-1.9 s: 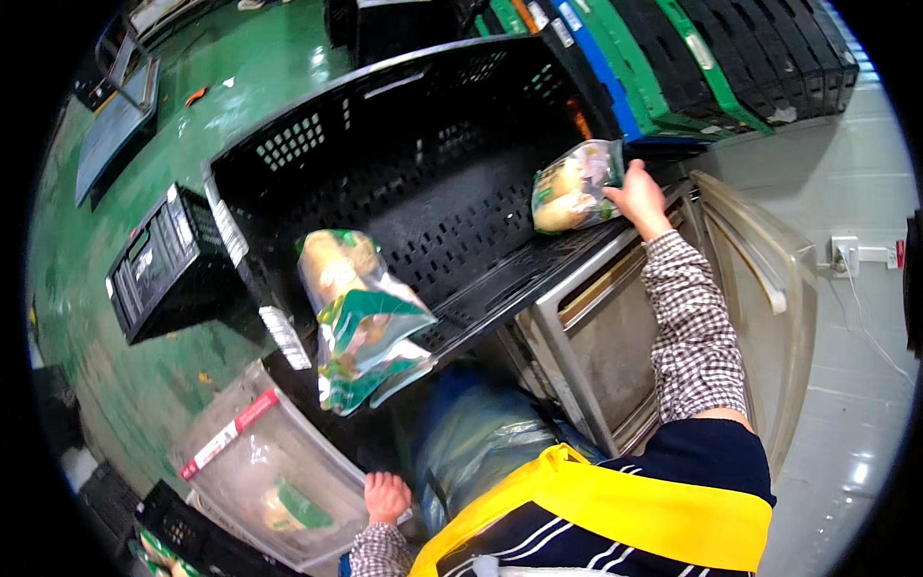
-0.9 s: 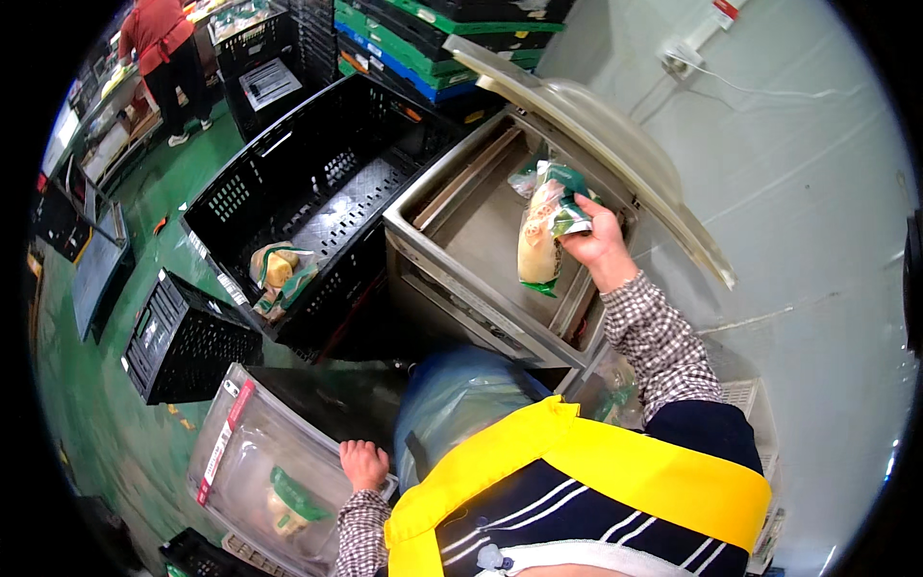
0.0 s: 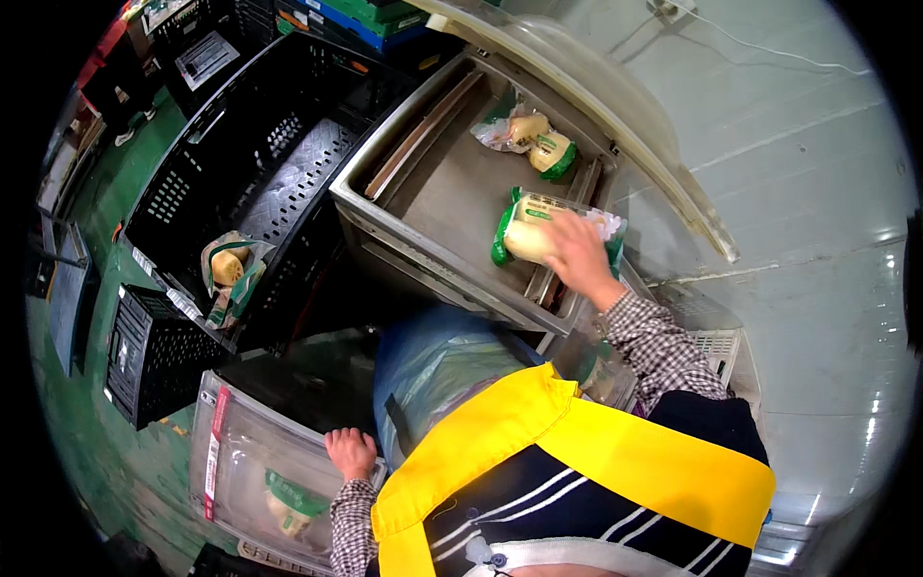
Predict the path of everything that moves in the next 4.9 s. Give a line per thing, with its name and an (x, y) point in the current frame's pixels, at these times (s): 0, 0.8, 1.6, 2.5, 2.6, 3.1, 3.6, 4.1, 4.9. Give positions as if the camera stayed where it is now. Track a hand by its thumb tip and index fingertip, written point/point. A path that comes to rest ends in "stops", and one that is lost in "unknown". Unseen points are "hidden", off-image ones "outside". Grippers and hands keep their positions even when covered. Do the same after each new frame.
green and clear bag of lotus root: (231, 288) (229, 290) (214, 298) (476, 232) (485, 227) (518, 213) (528, 225) stops
left hand: (355, 431)/(350, 433) (371, 431)/(367, 429) (377, 435)/(374, 439) (362, 426)/(356, 427) (361, 426)/(356, 427) (360, 424)/(355, 425) (358, 418)/(351, 419) (366, 433)/(361, 436) (408, 346)/(397, 348)
right hand: (561, 248)/(561, 215) (258, 250)/(220, 268) (259, 309)/(254, 299) (518, 141)/(526, 154) (524, 145)/(528, 153) (583, 189)/(578, 190) (625, 234)/(631, 221) (580, 334)/(581, 323) (567, 408)/(569, 387)

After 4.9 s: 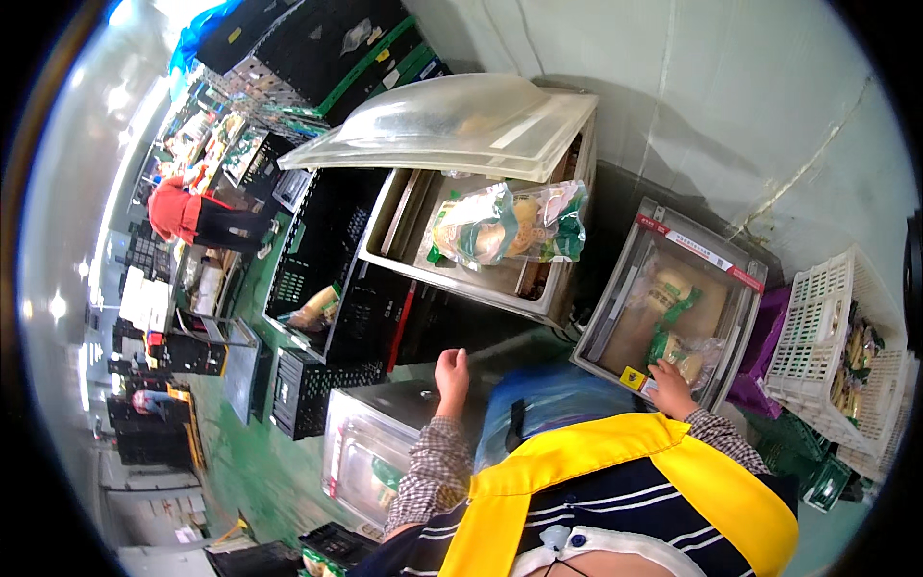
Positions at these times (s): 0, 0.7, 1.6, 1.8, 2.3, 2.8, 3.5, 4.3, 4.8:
green and clear bag of lotus root: (475, 228) (475, 228) (475, 228) (477, 228) (418, 211) (476, 346) (575, 496) (648, 452) (601, 429)
left hand: (464, 350)/(460, 354) (574, 382)/(573, 366) (477, 268)/(454, 266) (470, 256)/(456, 255) (388, 214)/(386, 213) (437, 306)/(425, 305) (517, 480)/(519, 484) (585, 459)/(585, 458) (548, 453)/(548, 453)
right hand: (648, 393)/(649, 368) (638, 456)/(657, 440) (663, 418)/(665, 408) (664, 413)/(667, 401) (639, 409)/(643, 394) (614, 335)/(616, 314) (640, 427)/(635, 414) (684, 422)/(689, 400) (593, 346)/(615, 325)

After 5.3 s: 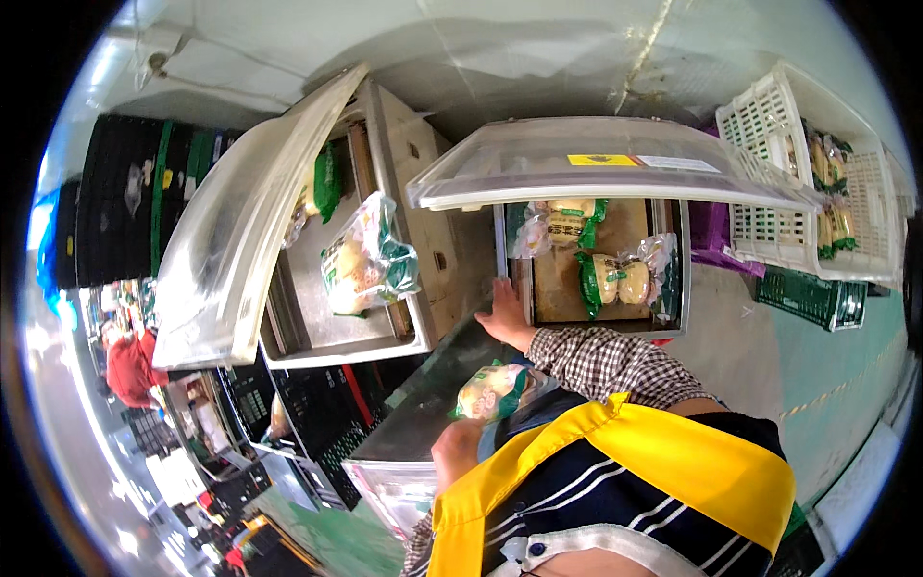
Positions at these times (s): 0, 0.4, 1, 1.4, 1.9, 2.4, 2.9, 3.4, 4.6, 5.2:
green and clear bag of lotus root: (498, 392) (508, 372) (521, 367) (549, 386) (599, 402) (673, 432) (718, 449) (693, 494) (684, 476) (680, 467)
vacuum-sealed lotus root pack: (558, 224) (561, 229) (605, 230) (607, 217) (633, 267) (830, 527) outside outside outside outside
vacuum-sealed lotus root pack: (625, 280) (625, 280) (625, 280) (625, 280) (610, 304) (799, 546) outside outside outside outside
left hand: (477, 427)/(475, 429) (473, 411)/(470, 409) (480, 405)/(477, 404) (507, 425)/(501, 424) (546, 420)/(542, 417) (622, 362)/(617, 359) (720, 423)/(720, 418) (707, 469)/(708, 466) (693, 453)/(694, 448) (687, 442)/(689, 436)
right hand: (482, 310)/(505, 277) (551, 216)/(544, 220) (605, 263)/(617, 256) (621, 243)/(626, 243) (613, 279)/(606, 273) unknown

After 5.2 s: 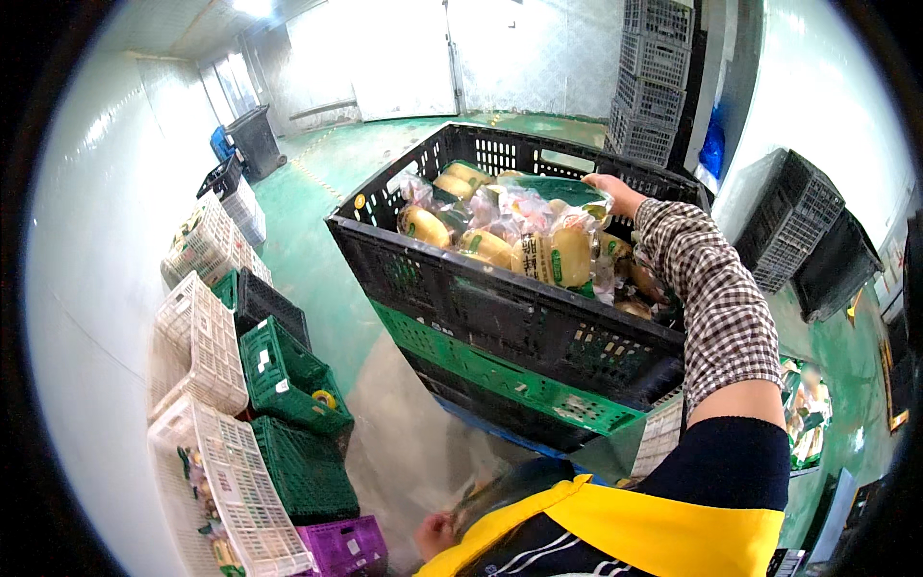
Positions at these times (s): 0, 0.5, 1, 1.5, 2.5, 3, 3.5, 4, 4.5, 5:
green and clear bag of lotus root: (476, 493) (467, 503) (429, 502) outside outside outside outside outside stops
left hand: (450, 514)/(446, 515) (439, 528)/(437, 527) (414, 540)/(412, 539) outside outside outside outside unknown
right hand: (588, 201)/(587, 185) (589, 202)/(600, 200) (540, 206)/(533, 188) outside outside outside outside outside outside outside

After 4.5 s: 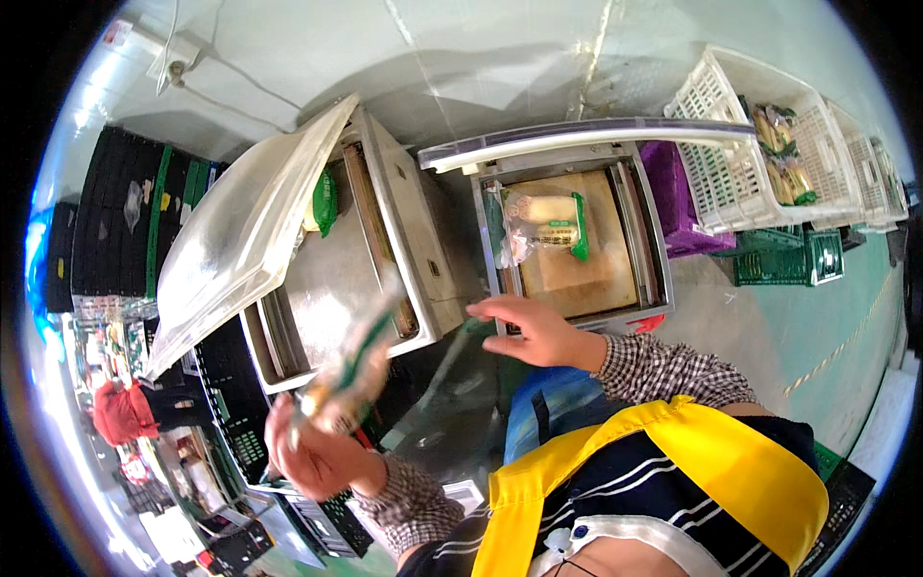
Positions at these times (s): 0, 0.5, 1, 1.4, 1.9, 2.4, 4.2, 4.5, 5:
green and clear bag of lotus root: (353, 368) (598, 304) (590, 274) (604, 276) (619, 267) (628, 261) (594, 273) stops
left hand: (290, 414)/(290, 409) (542, 307)/(541, 304) (590, 232)/(584, 236) (607, 231)/(601, 238) (613, 235)/(607, 239) (618, 229)/(609, 234) (534, 237)/(535, 238) (538, 232)/(541, 233) (553, 237)/(549, 246)
right hand: (495, 347)/(480, 316) (616, 340)/(614, 320) (606, 311)/(595, 310) (619, 307)/(605, 308) (632, 327)/(640, 307) (640, 323)/(654, 298) (573, 226)/(568, 195) (566, 220)/(553, 199) (570, 211)/(557, 188)

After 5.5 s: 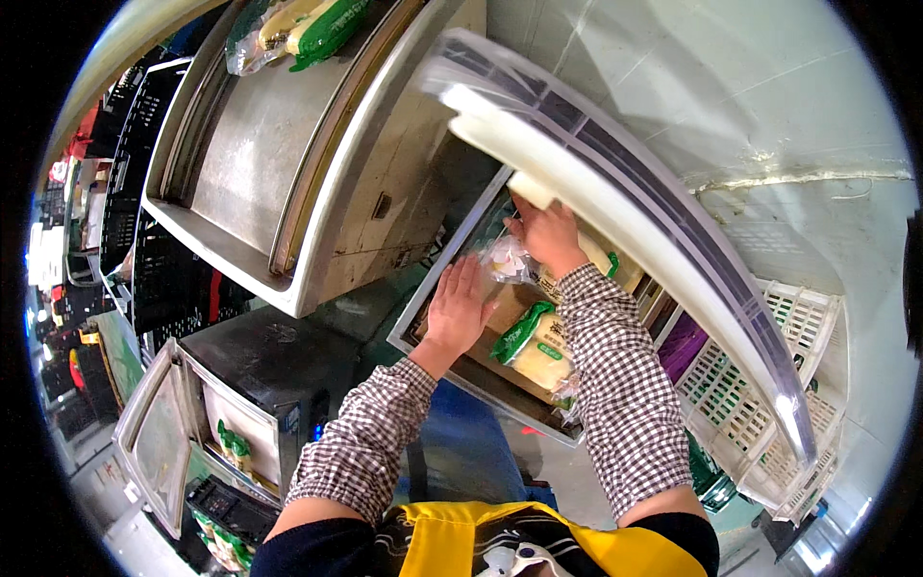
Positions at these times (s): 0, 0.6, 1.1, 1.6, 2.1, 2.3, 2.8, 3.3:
green and clear bag of lotus root: (537, 257) (559, 273) stops
clear vacuum sealer lid with yellow sticker: (642, 209) (686, 234) (528, 318) (539, 283) (533, 274) (533, 274) (530, 272) (548, 261)
left hand: (491, 303)/(477, 262) (479, 364)/(490, 329) (467, 309)/(412, 259) (469, 315)/(417, 276) (477, 322)/(427, 274) (479, 320)/(430, 269) (375, 435)/(370, 433) (339, 464)/(340, 464)
right hand: (511, 224)/(514, 186) (759, 354)/(793, 239) (507, 398)/(474, 357) (485, 369)/(468, 341) (488, 369)/(468, 343) (489, 366)/(473, 338) (492, 358)/(479, 322) (514, 349)/(493, 288)

